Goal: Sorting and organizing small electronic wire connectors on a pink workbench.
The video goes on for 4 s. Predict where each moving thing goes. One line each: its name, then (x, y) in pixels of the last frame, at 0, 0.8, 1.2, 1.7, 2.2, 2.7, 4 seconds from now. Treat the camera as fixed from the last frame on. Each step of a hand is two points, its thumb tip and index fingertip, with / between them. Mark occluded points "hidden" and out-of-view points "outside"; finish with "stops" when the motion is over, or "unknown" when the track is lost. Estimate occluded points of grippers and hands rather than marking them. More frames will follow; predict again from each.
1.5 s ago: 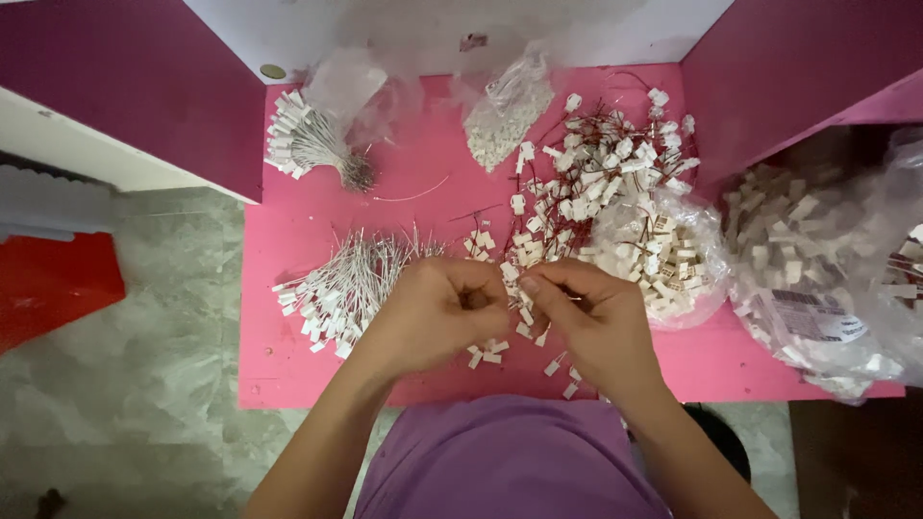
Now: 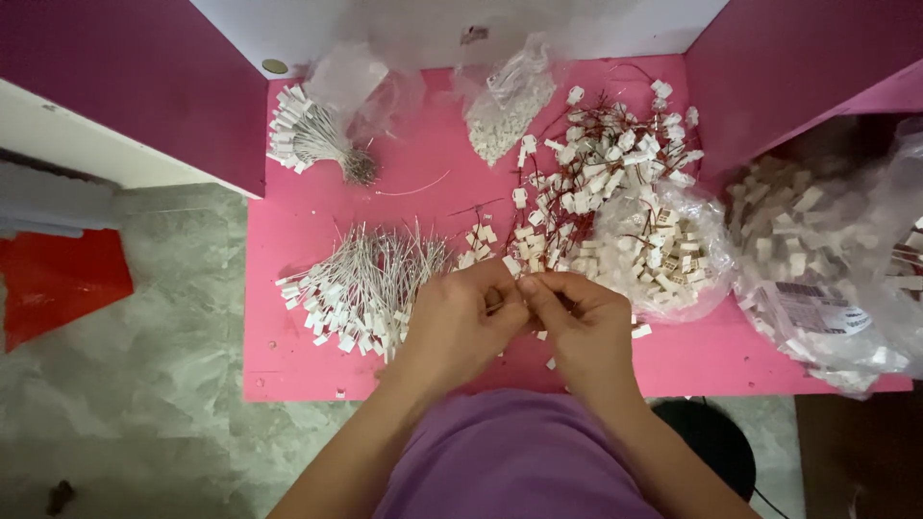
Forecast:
white connector with white and red wires: (521, 296) (522, 303) (525, 313) (543, 310) (542, 299) (555, 280) (605, 351)
left hand: (518, 300)/(505, 303) (478, 275)/(484, 278) (489, 200)/(485, 200) (512, 214)/(514, 201) (558, 272)/(569, 253) (550, 291)/(552, 269) (590, 393)/(593, 359)
right hand: (532, 289)/(523, 284) (552, 283)/(538, 287) (552, 285)/(540, 302) (578, 266)/(559, 287) (577, 268)/(561, 272) (576, 262)/(567, 266) (619, 329)/(609, 337)

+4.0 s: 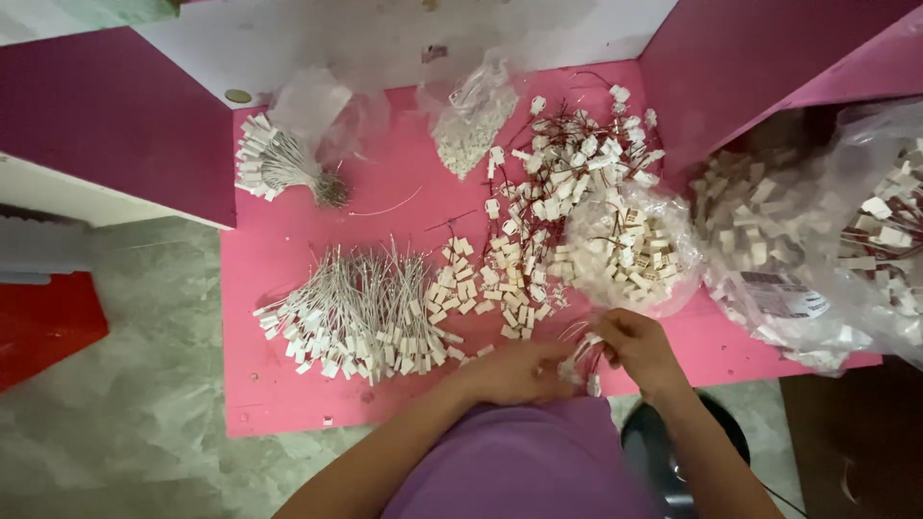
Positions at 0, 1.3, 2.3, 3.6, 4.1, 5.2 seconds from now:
white connector with red wires: hidden (514, 259) (488, 291) (489, 301) (451, 335) (452, 342)
left hand: (571, 389)/(573, 355) (494, 306)/(495, 297) (471, 256)/(479, 262) (480, 291)/(492, 287) (442, 266)/(459, 263) (464, 301)/(476, 314)
right hand: (596, 323)/(588, 332) (508, 267)/(524, 263) (495, 304)/(496, 299) (494, 317)/(498, 291) (485, 329)/(481, 310) (524, 323)/(527, 319)

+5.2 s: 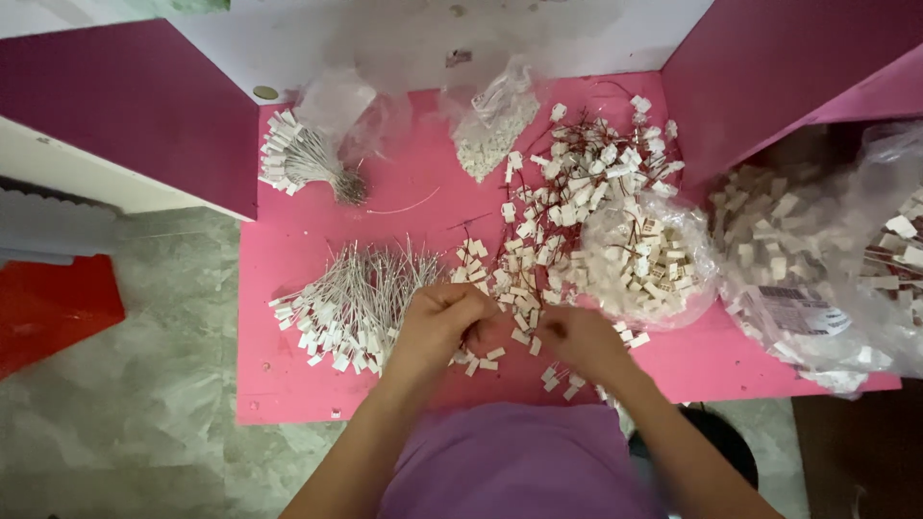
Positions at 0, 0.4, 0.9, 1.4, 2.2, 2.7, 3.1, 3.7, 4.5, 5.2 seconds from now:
white connector with red wires: (470, 343) (481, 344) (511, 320) (519, 314) (520, 310) (555, 298) (587, 311) (551, 308) (554, 303) (536, 308)
left hand: (485, 303)/(496, 316) (499, 319)/(499, 337) (508, 324)/(511, 340) (505, 321)/(508, 339) (514, 323)/(522, 339) (506, 286)/(511, 279) (513, 311)/(514, 306) (540, 297)/(543, 282) (539, 315)/(547, 289) (526, 318)/(530, 298)
right hand: (539, 329)/(542, 325) (530, 343)/(538, 334) (551, 296)/(534, 288) (539, 300)/(531, 287) (546, 299)/(532, 288) (585, 282)/(576, 278) (629, 293)/(619, 292) (562, 294)/(548, 298) (567, 289)/(563, 292) (549, 299)/(544, 299)

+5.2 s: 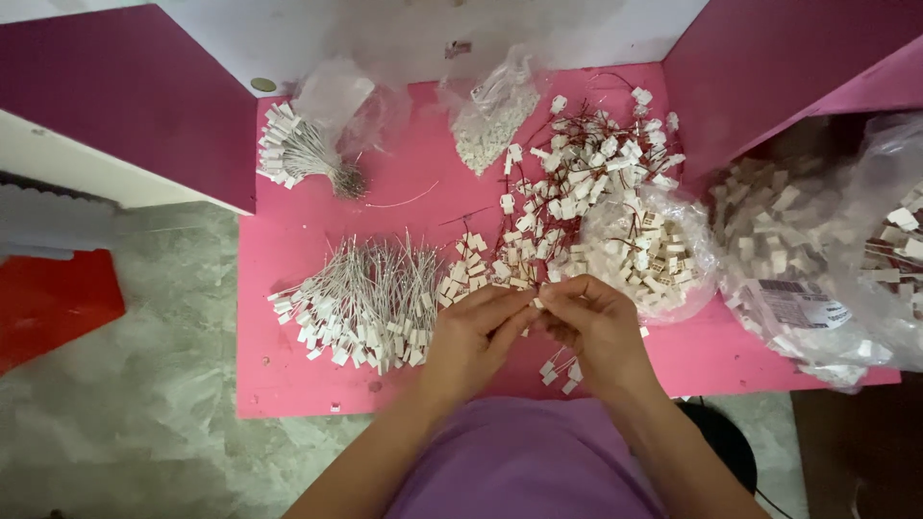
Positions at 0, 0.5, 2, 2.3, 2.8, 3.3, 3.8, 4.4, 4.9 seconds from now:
white connector with red wires: (538, 304) (546, 327) (566, 393) (571, 412) (540, 295) (533, 345) (534, 346) (530, 302) (527, 295)
white connector with white wires: hidden hidden (478, 274) (477, 288) (502, 332) (483, 344) (497, 337) (512, 328) hidden
left hand: (528, 315)/(532, 294) (419, 302)/(419, 301) (492, 300)/(502, 303) (453, 243)/(467, 236) (520, 303)/(533, 310) (512, 314)/(522, 329) (515, 315)/(519, 332) (511, 313)/(524, 329) (521, 310)/(518, 315)
right hand: (551, 296)/(545, 296) (572, 289)/(562, 290) (506, 319)/(493, 343) (505, 352)/(500, 368) (548, 274)/(536, 273) (553, 265)/(538, 277) (535, 280)/(532, 272) (540, 285)/(525, 266) (534, 282)/(523, 268)

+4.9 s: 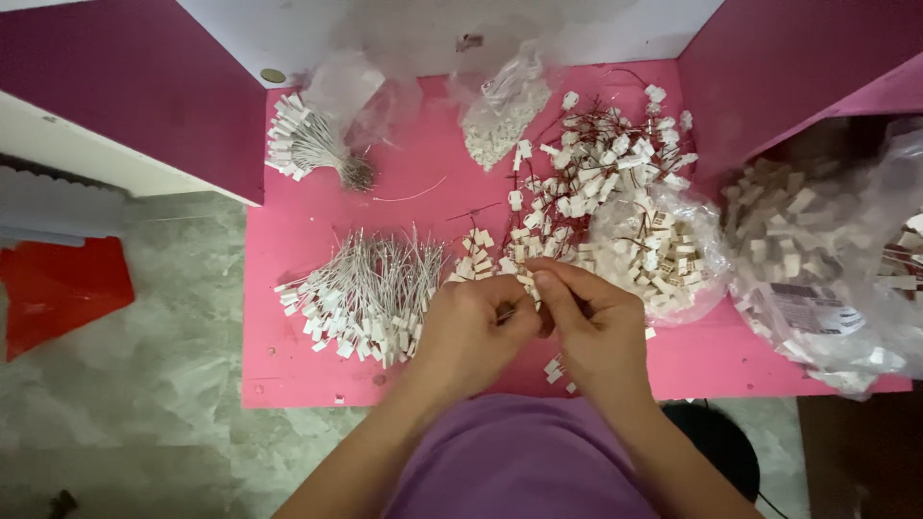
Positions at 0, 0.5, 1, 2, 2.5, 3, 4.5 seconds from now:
white connector with red wires: (532, 293) (534, 291) (529, 295) (539, 302) (539, 304) (553, 302) (552, 316)
white connector with white wires: hidden hidden hidden (497, 309) (501, 314) (502, 328) (540, 321)
left hand: (526, 307)/(523, 312) (521, 304)/(516, 316) (517, 304)/(513, 315) (519, 311)/(519, 294) (526, 311)/(523, 299) (530, 305)/(530, 289) (546, 302)/(547, 293)
right hand: (540, 279)/(529, 265) (543, 276)/(527, 270) (539, 280)/(524, 276) (551, 272)/(540, 307) (549, 272)/(538, 312) (559, 274)/(548, 302) (561, 303)/(551, 315)

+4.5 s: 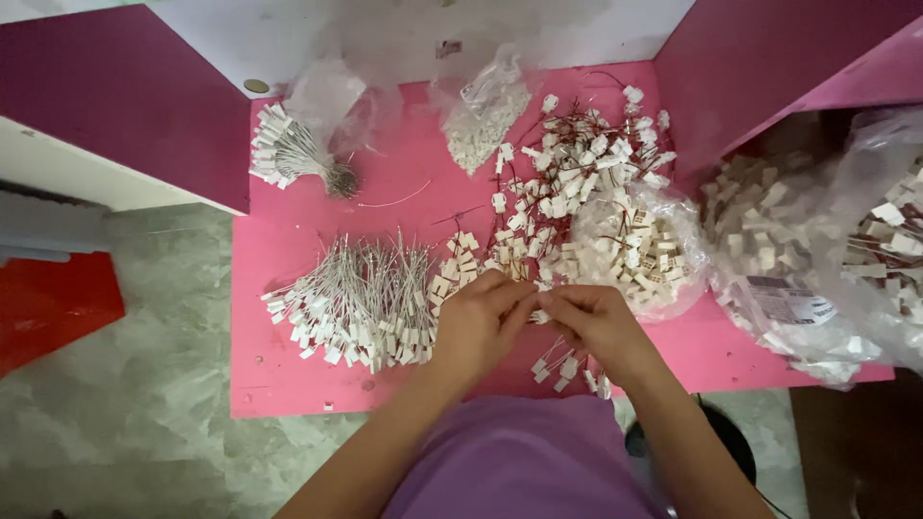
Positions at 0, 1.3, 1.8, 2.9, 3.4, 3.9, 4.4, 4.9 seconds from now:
white connector with red wires: (539, 311) (590, 328) (599, 334) hidden hidden hidden hidden hidden
white connector with white wires: (528, 317) (570, 336) (573, 340) hidden hidden hidden hidden hidden
white connector with red wires: hidden hidden hidden (524, 298) (488, 298) (503, 351) (478, 362) (447, 357)
left hand: (531, 298)/(531, 289) (425, 272)/(424, 273) (453, 339)/(454, 322) (505, 306)/(502, 303) (477, 258)/(492, 264) (517, 309)/(528, 320) (522, 329)/(524, 353) (480, 305)/(492, 318)
right hand: (548, 299)/(539, 311) (614, 310)/(608, 315) (626, 298)/(638, 297) (524, 314)/(538, 306) (496, 328)/(499, 318) (546, 280)/(537, 278) (534, 294)/(525, 298) (522, 314)/(537, 305)

